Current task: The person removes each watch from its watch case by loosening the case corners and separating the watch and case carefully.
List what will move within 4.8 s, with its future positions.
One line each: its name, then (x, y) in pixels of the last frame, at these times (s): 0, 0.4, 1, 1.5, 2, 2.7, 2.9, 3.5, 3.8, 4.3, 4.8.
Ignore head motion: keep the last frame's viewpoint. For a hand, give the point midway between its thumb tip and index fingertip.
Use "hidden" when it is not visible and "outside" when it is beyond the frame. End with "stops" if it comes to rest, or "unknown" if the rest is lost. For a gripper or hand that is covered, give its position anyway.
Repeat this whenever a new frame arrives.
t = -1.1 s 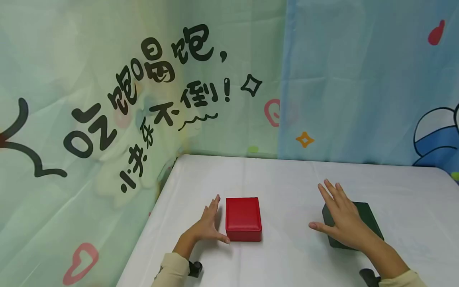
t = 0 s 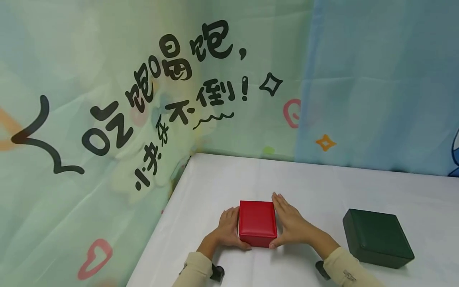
red watch box: (257, 224) (257, 222) (257, 220) (258, 219) (257, 215) stops
right hand: (282, 214) (277, 214) (276, 208) (276, 201) (273, 188) (274, 181) (275, 182) (275, 185) stops

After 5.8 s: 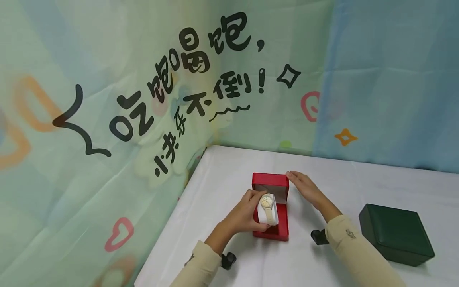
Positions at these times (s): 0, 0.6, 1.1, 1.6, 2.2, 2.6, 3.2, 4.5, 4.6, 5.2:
cream wristwatch: (268, 205) (292, 216) (295, 217) (295, 220) (300, 221) stops
white and red watch cushion: (267, 211) (291, 223) (292, 224) (290, 227) (291, 226) (291, 225) (290, 223) (286, 225) stops
left hand: (280, 204) (303, 216) (304, 218) stops
right hand: (298, 171) (298, 216) (302, 217) (302, 222) (305, 225) (304, 222) (304, 219) (306, 215) stops

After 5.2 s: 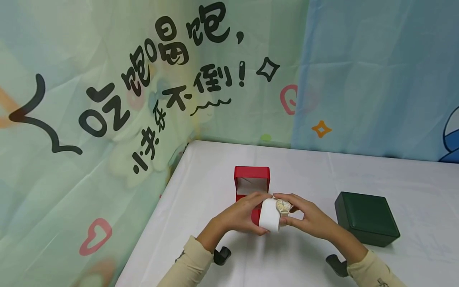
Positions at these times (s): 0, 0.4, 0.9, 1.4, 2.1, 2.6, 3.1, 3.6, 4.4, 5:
cream wristwatch: (283, 208) (282, 206) (280, 201) (279, 193) (276, 202) (278, 209) (281, 211) (282, 197) stops
white and red watch cushion: (268, 215) (268, 216) (265, 217) (260, 218) (257, 219) (254, 221) (255, 221) (254, 217) (254, 204) (252, 205)
left hand: (283, 209) (282, 210) (279, 211) (274, 211) (270, 213) (269, 215) (269, 215) (267, 212) (265, 198) (262, 201)
right hand: (287, 204) (288, 204) (289, 201) (290, 194) (292, 207) (294, 213) (295, 213) (299, 206) (270, 200) (266, 203)

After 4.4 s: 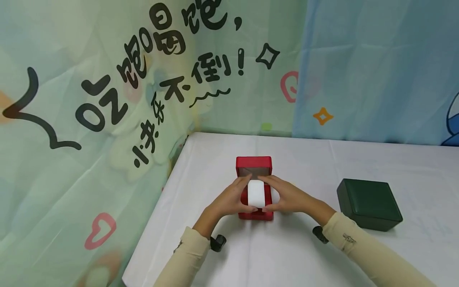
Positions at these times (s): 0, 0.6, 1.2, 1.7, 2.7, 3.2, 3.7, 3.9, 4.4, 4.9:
left hand: (268, 188) (265, 192) (267, 194) (267, 195) (267, 197) (256, 195) stops

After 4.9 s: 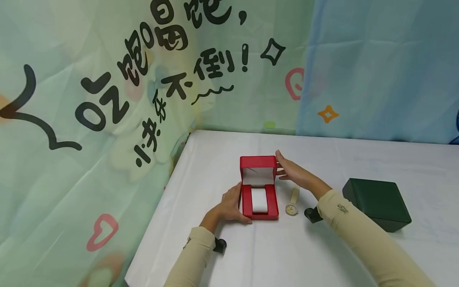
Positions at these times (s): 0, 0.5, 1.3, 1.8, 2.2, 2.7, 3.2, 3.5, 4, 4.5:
red watch box: (259, 188) (258, 188) (259, 191) (259, 192) (259, 194) stops
left hand: (262, 196) (262, 195) (261, 195) (261, 196) (262, 197) (263, 197) (262, 195) (262, 195) (263, 195) (264, 186)
right hand: (283, 154) (277, 161) (277, 166) (279, 170) (280, 173) (280, 178) (279, 189) (280, 192) (285, 193) (326, 182)

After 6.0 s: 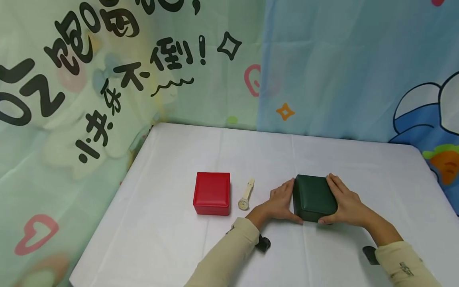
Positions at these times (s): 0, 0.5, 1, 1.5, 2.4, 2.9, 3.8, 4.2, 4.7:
left hand: (309, 195) (309, 194) (309, 195) (309, 195) (311, 197) (311, 197) (324, 196) stops
right hand: (331, 192) (331, 192) (331, 187) (332, 181) (340, 167) (342, 157) stops

